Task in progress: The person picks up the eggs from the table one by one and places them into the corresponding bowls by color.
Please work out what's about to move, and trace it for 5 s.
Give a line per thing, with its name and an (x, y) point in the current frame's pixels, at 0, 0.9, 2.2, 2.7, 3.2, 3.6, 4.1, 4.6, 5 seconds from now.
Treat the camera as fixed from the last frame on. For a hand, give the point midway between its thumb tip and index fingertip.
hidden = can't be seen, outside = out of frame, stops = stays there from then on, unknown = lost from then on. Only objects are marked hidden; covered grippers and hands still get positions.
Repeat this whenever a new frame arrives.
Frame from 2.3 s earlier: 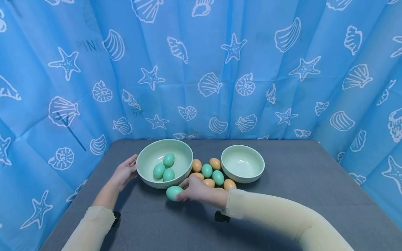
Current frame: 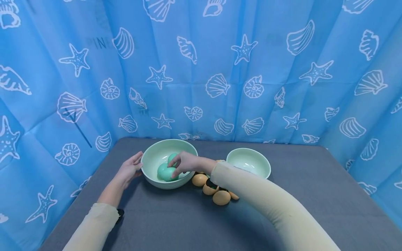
green egg: (167, 173) (174, 178) stops
right hand: (173, 173) (178, 177) (178, 169) (184, 161) (197, 153) (206, 157) (210, 166) (212, 169) (212, 174)

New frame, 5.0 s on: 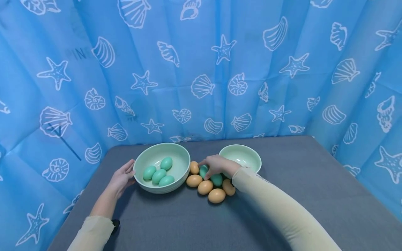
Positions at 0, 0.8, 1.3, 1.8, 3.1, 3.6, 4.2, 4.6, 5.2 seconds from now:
green egg: (203, 172) (204, 172) (203, 171) (202, 168) (180, 157) (173, 162) (171, 167) (171, 170) (170, 172)
right hand: (204, 173) (205, 174) (204, 174) (202, 169) (183, 155) (175, 161) (173, 168) (173, 171) (173, 174)

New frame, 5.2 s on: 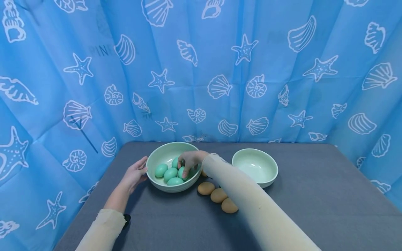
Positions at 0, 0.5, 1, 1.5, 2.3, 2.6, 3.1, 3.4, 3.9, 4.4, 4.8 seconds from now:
right hand: (184, 174) (184, 172) (186, 166) (191, 162) (200, 160) (205, 160) (212, 163) (214, 166) (219, 170) (222, 176) (225, 186)

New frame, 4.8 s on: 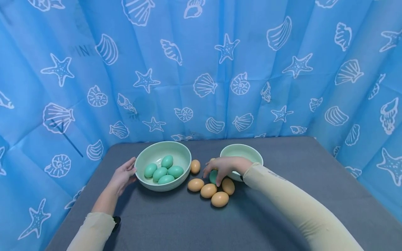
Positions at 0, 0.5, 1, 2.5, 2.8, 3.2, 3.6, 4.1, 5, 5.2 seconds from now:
green egg: (214, 177) (215, 179) (212, 177) (191, 159) (186, 157) (179, 161) (175, 165) (172, 166) (168, 168) (169, 168)
right hand: (214, 181) (217, 184) (213, 182) (193, 157) (188, 152) (179, 156) (173, 162) (171, 169) (171, 176) (172, 174)

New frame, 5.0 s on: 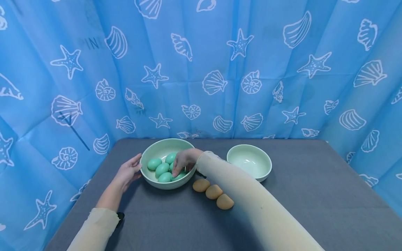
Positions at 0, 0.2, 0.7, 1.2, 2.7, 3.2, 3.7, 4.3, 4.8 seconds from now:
right hand: (176, 175) (178, 173) (182, 163) (197, 151) (270, 145) (273, 156) (273, 158) stops

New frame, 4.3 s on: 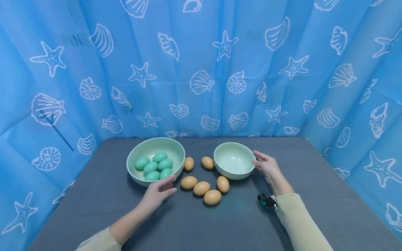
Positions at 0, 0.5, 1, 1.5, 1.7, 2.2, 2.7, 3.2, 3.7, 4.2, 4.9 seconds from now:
brown egg: (189, 183) (189, 183) (189, 183) (189, 183) (190, 182) (190, 181) (190, 181) (192, 176) (200, 173) (210, 169) (223, 161)
left hand: (179, 183) (187, 183) (189, 181) (190, 182) (191, 181) (193, 181) (193, 181) (195, 176) (203, 173) (212, 168) (227, 160)

